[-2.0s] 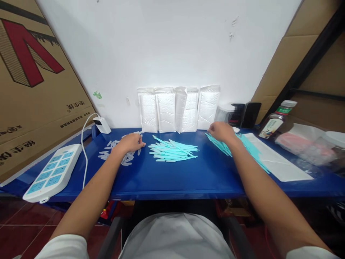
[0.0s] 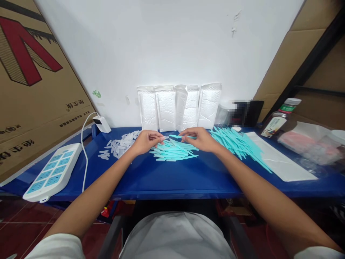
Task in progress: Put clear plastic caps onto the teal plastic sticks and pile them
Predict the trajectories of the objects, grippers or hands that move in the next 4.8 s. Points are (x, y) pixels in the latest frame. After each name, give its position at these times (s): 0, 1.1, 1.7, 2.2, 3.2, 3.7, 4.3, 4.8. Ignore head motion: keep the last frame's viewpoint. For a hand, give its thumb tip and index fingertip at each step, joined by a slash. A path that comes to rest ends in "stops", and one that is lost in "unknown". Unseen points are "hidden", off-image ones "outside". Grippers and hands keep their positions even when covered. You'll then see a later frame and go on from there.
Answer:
teal plastic stick: hidden hidden hidden (213, 136) (184, 132) (178, 135) (175, 137) hidden
clear plastic cap: hidden hidden hidden (145, 137) (161, 135) (164, 137) (164, 137) hidden
left hand: (166, 139)/(165, 140) (170, 139)/(168, 140) (143, 153)/(136, 151) (150, 139)/(147, 140) (160, 136)/(161, 139) (163, 137)/(163, 141) (165, 138)/(163, 142) (161, 135)/(160, 135)
right hand: (182, 139)/(178, 138) (178, 142)/(174, 141) (199, 127)/(199, 129) (211, 139)/(214, 138) (184, 131)/(183, 133) (183, 134)/(181, 135) (181, 135)/(179, 136) (180, 136)/(178, 139)

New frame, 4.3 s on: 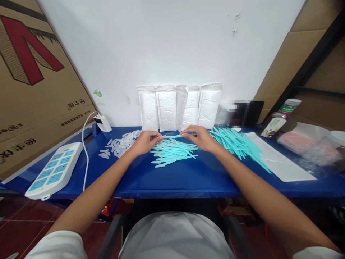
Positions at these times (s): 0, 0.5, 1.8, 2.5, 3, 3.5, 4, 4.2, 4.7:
teal plastic stick: hidden hidden (206, 134) (180, 138) (180, 136) (178, 141) hidden hidden hidden
clear plastic cap: hidden hidden (149, 134) (166, 138) (165, 137) (169, 142) hidden hidden hidden
left hand: (165, 137)/(163, 141) (161, 134)/(161, 134) (151, 137)/(149, 138) (166, 140)/(165, 140) (165, 139)/(164, 139) (171, 144)/(169, 142) (150, 127)/(150, 127) (139, 132)/(138, 133) (143, 136)/(144, 136)
right hand: (182, 135)/(179, 136) (180, 136)/(178, 139) (205, 137)/(207, 139) (182, 138)/(181, 141) (183, 136)/(185, 141) (179, 141)/(176, 144) (188, 130)/(185, 130) (202, 132)/(203, 133) (210, 143)/(213, 140)

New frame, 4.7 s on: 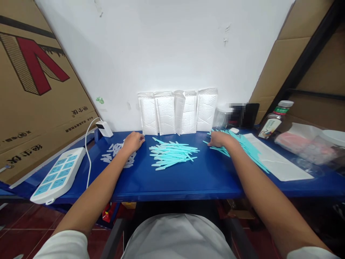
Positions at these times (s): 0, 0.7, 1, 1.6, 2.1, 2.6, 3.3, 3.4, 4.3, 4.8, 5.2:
teal plastic stick: hidden (201, 132) (197, 133) (193, 131) (178, 141) (177, 143) hidden hidden hidden hidden hidden
clear plastic cap: hidden (147, 141) (148, 141) (156, 137) (165, 141) (168, 144) hidden hidden hidden hidden hidden
teal plastic stick: hidden hidden hidden hidden hidden hidden hidden hidden (193, 131) (179, 139) (178, 139)
clear plastic cap: hidden hidden hidden hidden hidden hidden hidden hidden (152, 135) (164, 139) (165, 140)
left hand: (144, 140)/(144, 139) (145, 141)/(144, 142) (148, 141)/(145, 141) (158, 140)/(156, 140) (166, 143)/(167, 144) (168, 144)/(168, 147) (141, 137)/(140, 137) (139, 140)/(138, 137) (154, 137)/(153, 134) (164, 141)/(163, 140) (166, 142)/(165, 141)
right hand: (209, 145)/(212, 142) (198, 133)/(200, 134) (197, 134)/(198, 135) (193, 132)/(192, 137) (182, 141)/(182, 142) (181, 143)/(180, 144) (207, 132)/(210, 131) (209, 137)/(214, 134) (194, 132)/(196, 137) (181, 139)/(180, 141) (183, 139)/(178, 137)

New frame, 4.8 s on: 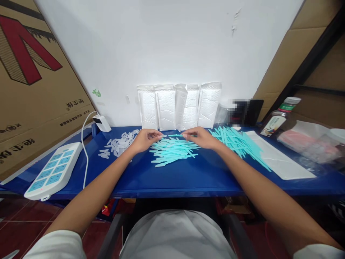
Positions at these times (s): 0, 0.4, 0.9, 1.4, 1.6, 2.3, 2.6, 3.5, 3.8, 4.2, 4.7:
teal plastic stick: hidden hidden hidden (208, 143) (208, 143) (208, 142) (203, 135) (177, 137) (177, 139) hidden hidden
clear plastic cap: hidden hidden hidden hidden hidden (148, 136) (149, 138) (166, 137) (168, 139) hidden hidden
left hand: (164, 138)/(163, 137) (166, 138)/(165, 137) (169, 141)/(168, 140) (144, 134)/(144, 132) (142, 135)/(143, 134) (147, 138)/(148, 136) (150, 140)/(148, 140) (165, 137)/(166, 137) (168, 139)/(167, 138) (160, 133)/(160, 131) (142, 135)/(144, 133)
right hand: (182, 136)/(180, 138) (183, 135)/(179, 134) (179, 139)/(175, 138) (201, 131)/(200, 131) (208, 134)/(210, 134) (207, 145)/(212, 143) (201, 137)/(204, 138) (184, 136)/(181, 136) (180, 139)/(178, 139) (184, 134)/(182, 135) (209, 135)/(211, 134)

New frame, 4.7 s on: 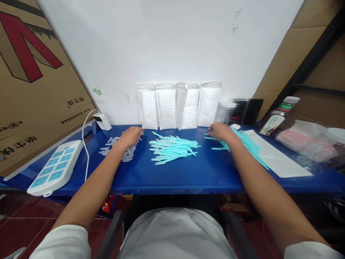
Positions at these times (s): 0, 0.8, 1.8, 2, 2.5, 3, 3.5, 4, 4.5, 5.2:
clear plastic cap: hidden (142, 132) (162, 134) (164, 134) (169, 138) hidden hidden hidden hidden hidden
teal plastic stick: hidden hidden hidden hidden hidden hidden hidden (206, 137) (203, 136) (180, 135)
clear plastic cap: hidden hidden hidden hidden hidden hidden hidden (146, 135) (151, 131) (162, 132)
left hand: (142, 133)/(145, 132) (146, 137)/(143, 137) (161, 131)/(159, 134) (164, 132)/(163, 135) (170, 136)/(167, 139) (146, 130)/(147, 129) (144, 142)/(140, 140) (147, 136)/(143, 137) (151, 133)/(149, 132) (160, 133)/(161, 132)

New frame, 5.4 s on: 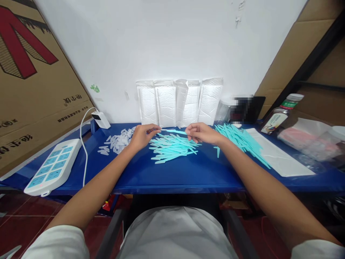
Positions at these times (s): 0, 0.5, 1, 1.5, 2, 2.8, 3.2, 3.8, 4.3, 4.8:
teal plastic stick: (177, 132) (178, 129) (178, 133) (176, 129) (166, 132) stops
teal plastic stick: hidden hidden hidden hidden hidden (206, 121) (203, 119) (194, 125) (180, 135) (179, 135)
clear plastic cap: hidden hidden hidden hidden hidden hidden (144, 130) (156, 130) (164, 136) (164, 137)
left hand: (161, 131)/(161, 130) (160, 128)/(160, 127) (163, 133)/(166, 133) (165, 132)/(165, 131) (138, 132)/(137, 132) (136, 137)/(135, 136) (145, 134)/(143, 133) (156, 130)/(157, 129) (165, 137)/(162, 139) (165, 139)/(162, 140)
right hand: (184, 133)/(187, 135) (186, 132)/(188, 134) (184, 135)/(186, 137) (187, 128)/(189, 133) (211, 138)/(215, 137) (203, 122)/(205, 124) (201, 120)/(202, 121) (195, 126)/(193, 131) (180, 137)/(179, 137) (181, 136)/(179, 137)

